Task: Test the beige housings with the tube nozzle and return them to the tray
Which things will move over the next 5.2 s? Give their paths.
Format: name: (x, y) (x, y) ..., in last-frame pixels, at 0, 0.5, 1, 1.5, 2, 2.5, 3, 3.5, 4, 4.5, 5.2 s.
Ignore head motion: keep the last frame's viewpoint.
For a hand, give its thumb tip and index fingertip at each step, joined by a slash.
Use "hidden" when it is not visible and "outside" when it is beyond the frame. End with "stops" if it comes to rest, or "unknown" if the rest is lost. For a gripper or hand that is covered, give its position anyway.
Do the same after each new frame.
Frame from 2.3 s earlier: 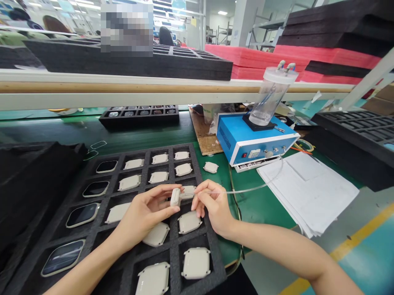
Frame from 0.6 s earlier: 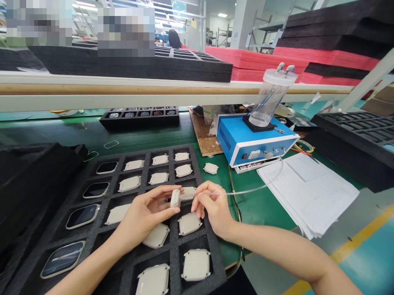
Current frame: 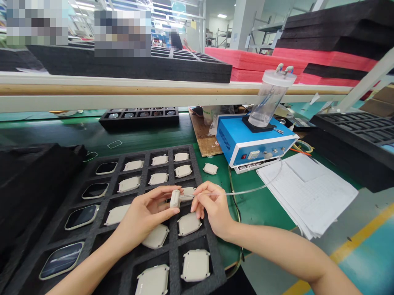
beige watch housing: (175, 199) (121, 189) outside (109, 254) (114, 256) stops
beige watch housing: (62, 260) (62, 260) (62, 260) (59, 259) (57, 259) (54, 258) (155, 194) (163, 200) (168, 205) stops
clear tube with nozzle: (226, 194) (234, 195) (231, 198) (230, 197) (228, 196) (228, 198) (231, 201) (226, 198) (224, 197) (224, 197) (227, 194)
left hand: (182, 207)/(182, 190) (122, 183)/(133, 183) outside (87, 270)/(102, 256) (82, 259)/(102, 247) (50, 280)/(67, 244) (149, 197)/(155, 179) (166, 207)/(165, 187) (171, 217)/(170, 189) (172, 218)/(171, 189) (171, 215)/(172, 190)
right hand: (197, 195)/(198, 196) (207, 191)/(204, 191) (201, 196)/(201, 195) (200, 196)/(200, 196) (198, 197)/(197, 197) (198, 198)/(197, 198) (200, 201)/(198, 204) (198, 200)/(196, 202) (197, 200)/(197, 203) (197, 200)/(196, 203) (196, 200)/(196, 200)

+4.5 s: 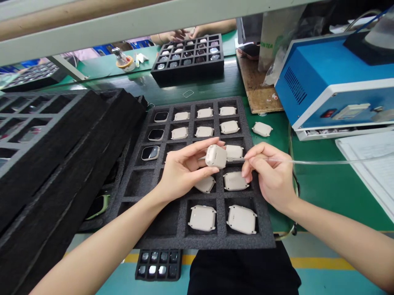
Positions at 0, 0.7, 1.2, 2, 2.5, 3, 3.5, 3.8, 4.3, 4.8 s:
beige watch housing: (216, 157) (216, 155) (215, 157) (215, 157) (215, 157) (136, 139) (165, 230) (168, 221) (162, 219) (164, 224)
right hand: (249, 158)/(248, 161) (247, 158)/(248, 158) (248, 159)/(247, 158) (249, 159)/(247, 158) (248, 159)/(247, 158) (252, 153)/(252, 154) (250, 157)/(249, 157) (248, 156)/(247, 156) (246, 158)/(246, 158) (246, 159)/(245, 158)

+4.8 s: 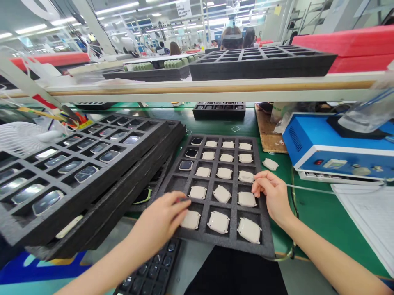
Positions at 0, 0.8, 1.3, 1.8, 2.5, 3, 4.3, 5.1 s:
beige watch housing: (185, 166) (212, 165) (233, 171) (234, 171) stops
left hand: (185, 203)/(191, 199) (212, 174)/(216, 154) (234, 175)/(236, 162) (236, 177)/(238, 163) (237, 178)/(239, 164) (237, 180)/(240, 164) (239, 177)/(238, 164) (237, 176)/(236, 164)

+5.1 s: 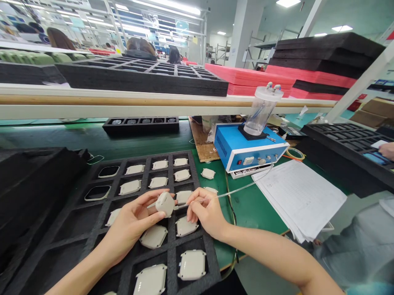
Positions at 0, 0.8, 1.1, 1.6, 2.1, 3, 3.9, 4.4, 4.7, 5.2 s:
beige watch housing: (165, 204) (165, 205) (165, 205) (111, 198) outside outside stops
beige watch housing: (98, 193) (98, 193) (98, 193) (98, 193) (98, 193) hidden (166, 202) (160, 200) (171, 204) (179, 210)
left hand: (167, 210)/(166, 192) (167, 210)/(167, 192) (167, 210)/(167, 192) (98, 205)/(114, 194) outside unknown
right hand: (192, 206)/(189, 205) (192, 205)/(189, 205) (192, 206)/(189, 205) (198, 197)/(197, 197) (194, 203)/(193, 203) (192, 204)/(191, 204) (195, 199)/(193, 201) (194, 200)/(193, 201) (193, 200)/(190, 203) (196, 202)/(193, 205)

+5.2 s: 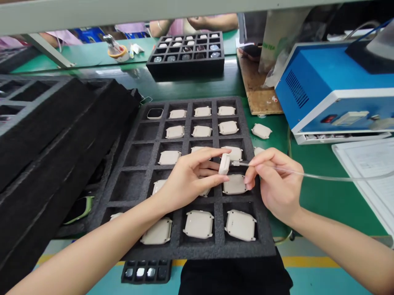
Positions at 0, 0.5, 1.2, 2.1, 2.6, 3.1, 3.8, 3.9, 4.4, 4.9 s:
beige watch housing: (224, 165) (225, 164) (225, 164) (223, 162) (223, 162) (222, 162) (222, 162) (222, 162) (225, 162) (116, 144)
left hand: (229, 179)/(233, 151) (230, 179)/(233, 152) (230, 180)/(232, 152) (230, 175)/(231, 152) (230, 175)/(229, 152) (229, 174)/(227, 153) (228, 174)/(228, 153) (229, 175)/(228, 153) (229, 174)/(229, 153) (106, 146)/(125, 140)
right hand: (257, 163)/(253, 167) (255, 162)/(251, 166) (255, 163)/(250, 166) (250, 162)/(250, 164) (250, 163)/(249, 164) (250, 162)/(250, 164) (251, 163)/(251, 164) (251, 162)/(251, 164) (252, 162)/(251, 164) (257, 158)/(256, 158)

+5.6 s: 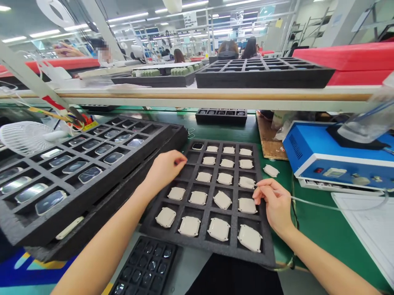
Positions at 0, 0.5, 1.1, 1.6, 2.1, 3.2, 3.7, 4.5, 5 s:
beige watch housing: (197, 146) (210, 159) (233, 182) (226, 179) (224, 178) (239, 188) (239, 189) (235, 185) (234, 185)

